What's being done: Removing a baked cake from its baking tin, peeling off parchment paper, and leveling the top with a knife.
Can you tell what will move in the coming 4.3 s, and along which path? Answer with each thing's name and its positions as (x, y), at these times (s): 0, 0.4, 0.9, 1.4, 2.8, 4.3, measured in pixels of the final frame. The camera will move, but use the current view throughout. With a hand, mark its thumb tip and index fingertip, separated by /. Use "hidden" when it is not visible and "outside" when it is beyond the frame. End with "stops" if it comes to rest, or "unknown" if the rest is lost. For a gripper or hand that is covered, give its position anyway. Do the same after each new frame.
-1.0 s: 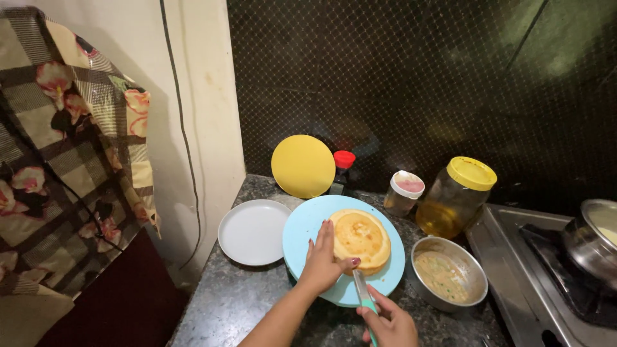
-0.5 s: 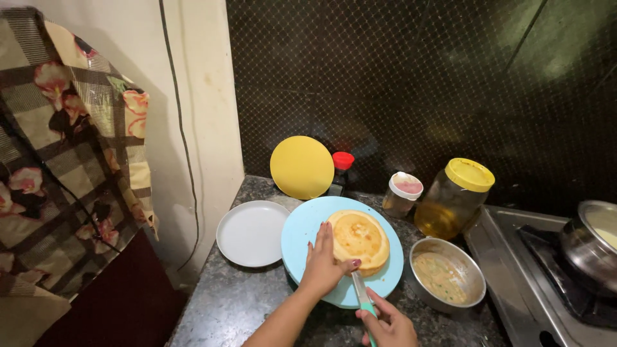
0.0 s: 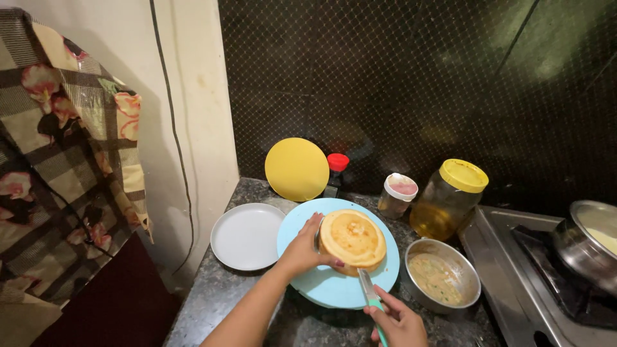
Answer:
knife with mint green handle: (372, 300) (370, 297) (368, 294) (371, 300) (383, 299) (380, 288)
right hand: (371, 308)/(376, 290) (369, 307)/(375, 290) (364, 302)/(369, 282) (369, 310)/(374, 292) (382, 301)/(384, 284) (386, 295)/(383, 286)

